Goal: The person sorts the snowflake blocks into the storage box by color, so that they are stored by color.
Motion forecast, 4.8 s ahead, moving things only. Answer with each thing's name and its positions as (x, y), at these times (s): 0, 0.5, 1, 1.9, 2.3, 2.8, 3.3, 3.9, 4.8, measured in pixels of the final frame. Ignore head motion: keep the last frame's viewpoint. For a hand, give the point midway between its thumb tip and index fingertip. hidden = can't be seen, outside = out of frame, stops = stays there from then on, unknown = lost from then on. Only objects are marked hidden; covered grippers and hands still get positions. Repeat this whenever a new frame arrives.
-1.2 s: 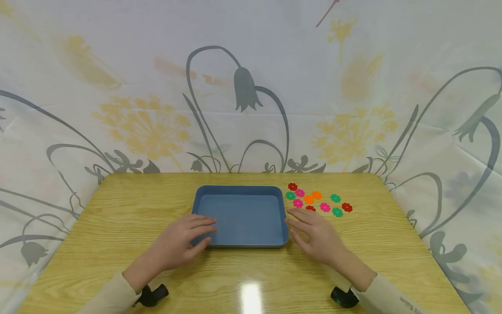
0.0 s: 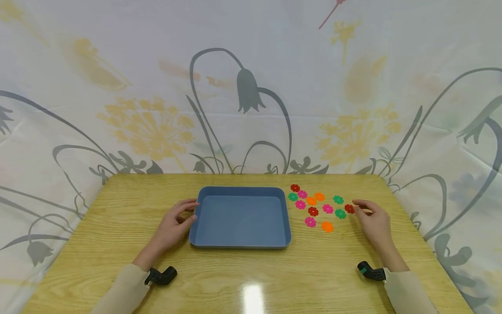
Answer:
red snowflake block: (349, 208) (350, 209) (349, 210) (350, 211) (354, 213) (357, 210) (344, 197) (297, 189) (245, 190)
right hand: (355, 203) (355, 205) (351, 207) (351, 208) (352, 209) (354, 208) (345, 196) (301, 189) (248, 188)

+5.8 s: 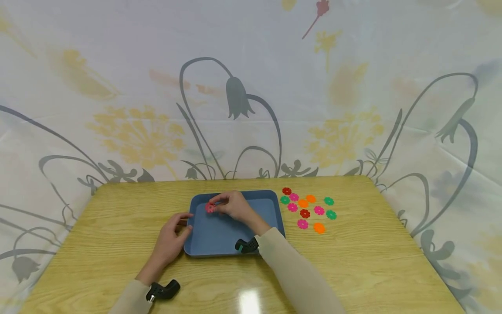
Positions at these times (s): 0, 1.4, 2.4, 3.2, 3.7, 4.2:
right hand: (214, 206) (213, 208) (221, 198) (276, 186) (307, 202) (305, 211)

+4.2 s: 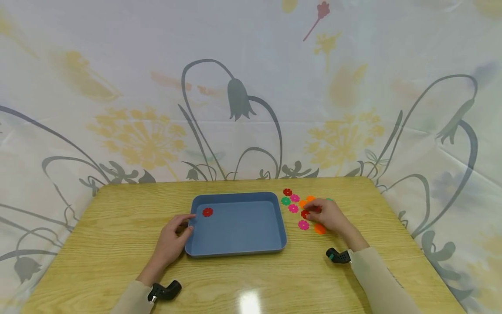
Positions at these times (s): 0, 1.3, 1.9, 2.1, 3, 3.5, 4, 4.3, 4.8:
red snowflake block: (305, 214) (305, 214) (305, 214) (306, 214) (303, 205) (289, 195) (265, 193) (251, 195) (232, 204)
right hand: (306, 212) (307, 214) (307, 215) (308, 216) (305, 203) (292, 194) (269, 193) (255, 195) (236, 203)

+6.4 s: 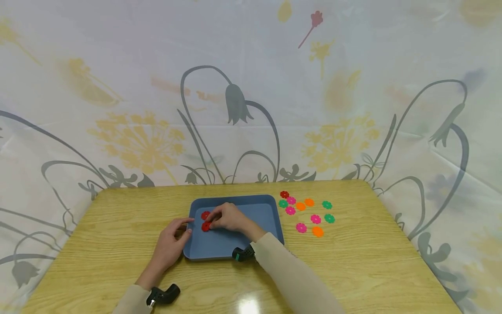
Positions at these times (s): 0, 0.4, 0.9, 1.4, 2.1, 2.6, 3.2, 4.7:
right hand: (211, 224) (211, 224) (212, 220) (232, 203) (278, 189) (284, 191) (283, 194) (287, 190)

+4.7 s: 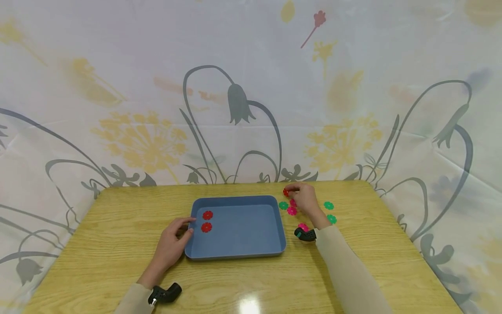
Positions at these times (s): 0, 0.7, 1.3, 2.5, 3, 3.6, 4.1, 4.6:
red snowflake block: (286, 192) (271, 190) (243, 202) (210, 234) (205, 239) stops
right hand: (289, 190) (274, 188) (246, 200) (212, 228) (208, 233) (209, 232) (219, 222) (244, 212)

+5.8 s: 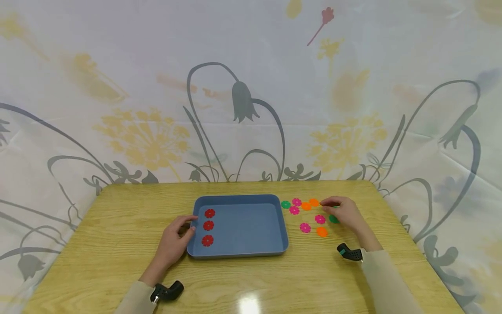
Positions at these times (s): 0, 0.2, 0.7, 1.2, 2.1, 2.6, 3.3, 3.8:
green snowflake block: (333, 219) (333, 219) (334, 218) (334, 218) (337, 216) (338, 210) (327, 202) (301, 202)
right hand: (323, 205) (330, 208) (334, 214) (332, 217) (337, 212) (340, 208) (328, 202) (304, 201)

